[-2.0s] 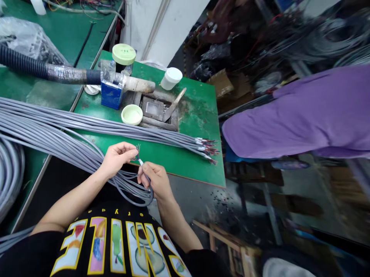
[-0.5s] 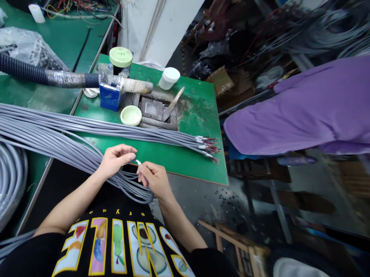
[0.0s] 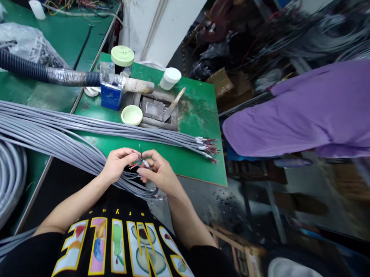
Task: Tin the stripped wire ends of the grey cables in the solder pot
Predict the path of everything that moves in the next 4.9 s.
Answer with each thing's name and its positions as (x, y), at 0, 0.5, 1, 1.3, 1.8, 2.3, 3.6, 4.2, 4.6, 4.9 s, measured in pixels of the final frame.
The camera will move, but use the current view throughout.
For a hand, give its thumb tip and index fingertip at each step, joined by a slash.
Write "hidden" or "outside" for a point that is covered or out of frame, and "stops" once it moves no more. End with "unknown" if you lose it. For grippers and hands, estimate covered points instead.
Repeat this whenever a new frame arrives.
grey cable with stripped wire ends: (154, 190) (151, 189) (150, 186) (149, 186) (150, 183) (162, 161) (173, 148) (171, 147) (175, 154) (177, 166)
left hand: (139, 155)/(137, 156) (142, 156)/(140, 160) (146, 157)/(142, 161) (144, 157)/(139, 160) (141, 152)/(138, 155) (132, 150)/(133, 151) stops
right hand: (137, 170)/(140, 159) (137, 159)/(142, 166) (146, 157)/(149, 164) (145, 157)/(147, 162) (142, 150)/(144, 155) (134, 119)/(145, 124) (155, 111)/(165, 112) (156, 112)/(161, 112) (160, 112)/(170, 117) (164, 129)/(172, 137)

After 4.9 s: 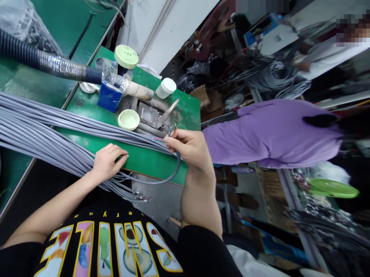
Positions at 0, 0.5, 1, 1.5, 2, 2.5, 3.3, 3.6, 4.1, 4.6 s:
grey cable with stripped wire ends: (172, 176) (175, 188) (176, 193) (176, 194) (170, 198) (167, 201) (166, 199) (160, 203) (154, 203) (149, 201)
left hand: (128, 155)/(127, 156) (127, 154)/(127, 155) (128, 154)/(127, 155) (128, 155)/(128, 155) (154, 156)/(149, 154) (159, 163)/(147, 165) (147, 160)/(140, 159) (155, 167)/(143, 170) (151, 165)/(147, 168) (144, 159)/(136, 154)
right hand: (163, 138)/(169, 147) (162, 152)/(172, 160) (161, 157)/(170, 164) (159, 157)/(169, 165) (148, 170)/(158, 177) (144, 175)/(152, 181) (151, 166)/(151, 162) (145, 168)/(144, 156) (143, 174)/(142, 149) (135, 167)/(138, 161)

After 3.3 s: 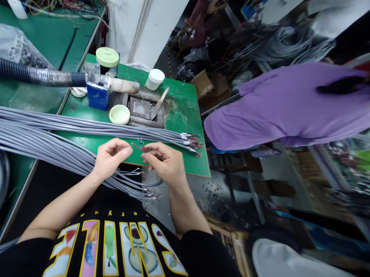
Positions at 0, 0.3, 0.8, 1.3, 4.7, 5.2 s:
grey cable with stripped wire ends: (158, 183) (152, 187) (146, 187) (142, 187) (171, 182) hidden
left hand: (134, 148)/(130, 149) (143, 153)/(134, 159) (136, 151)/(138, 157) (132, 148)/(126, 145) (111, 210)/(125, 198) (133, 131)/(134, 130)
right hand: (141, 154)/(141, 151) (135, 157)/(134, 146) (132, 161)/(133, 141) (125, 156)/(130, 152) (198, 152)/(197, 162) (145, 192)/(142, 194)

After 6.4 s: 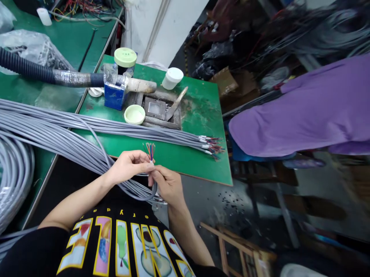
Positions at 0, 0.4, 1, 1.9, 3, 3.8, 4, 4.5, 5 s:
grey cable with stripped wire ends: (154, 191) (148, 197) (147, 191) (147, 190) (158, 153) (167, 144) (168, 143) (168, 143) (174, 154)
left hand: (157, 167)/(149, 166) (149, 155)/(142, 158) (146, 153)/(141, 157) (150, 155)/(142, 155) (135, 151)/(135, 153) stops
right hand: (151, 170)/(147, 179) (148, 171)/(141, 178) (150, 170)/(144, 177) (150, 168)/(143, 163) (136, 113)/(139, 119) (164, 104)/(165, 110) (161, 106)/(161, 110) (161, 108)/(161, 111) (166, 112)/(172, 122)

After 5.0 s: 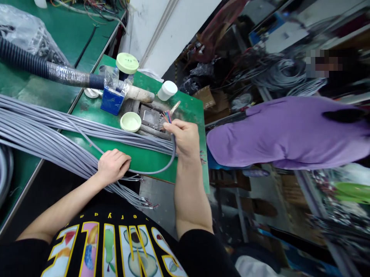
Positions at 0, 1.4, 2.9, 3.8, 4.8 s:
grey cable with stripped wire ends: (168, 166) (159, 188) (156, 190) (158, 190) (153, 195)
left hand: (130, 159)/(130, 160) (159, 151)/(155, 143) (146, 150)/(142, 155) (163, 167)/(160, 170) (156, 170)/(152, 171)
right hand: (164, 125)/(168, 134) (155, 145)/(161, 158) (153, 165)/(145, 170) (162, 155)/(160, 155) (153, 156)/(151, 155)

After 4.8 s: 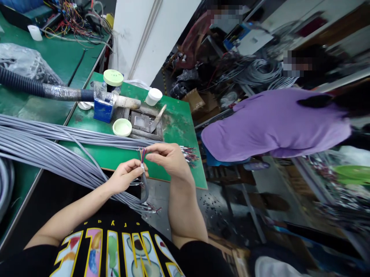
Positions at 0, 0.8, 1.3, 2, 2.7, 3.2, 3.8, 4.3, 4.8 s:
grey cable with stripped wire ends: (147, 192) (145, 187) (164, 170) (159, 125) (159, 121) (168, 108) (164, 110) (160, 183) (150, 200)
left hand: (146, 168)/(144, 170) (135, 158)/(134, 161) (134, 159)/(133, 152) (131, 170)/(132, 170) (131, 171)/(132, 171) (132, 169)/(132, 169) (132, 169)/(133, 170) (141, 163)/(146, 170) (143, 166)/(137, 179)
right hand: (143, 155)/(141, 155) (141, 151)/(135, 151) (145, 150)/(139, 142) (130, 114)/(129, 117) (130, 112)/(129, 116) (156, 104)/(154, 109) (154, 107)/(152, 112) (150, 171)/(148, 166) (144, 187)/(140, 185)

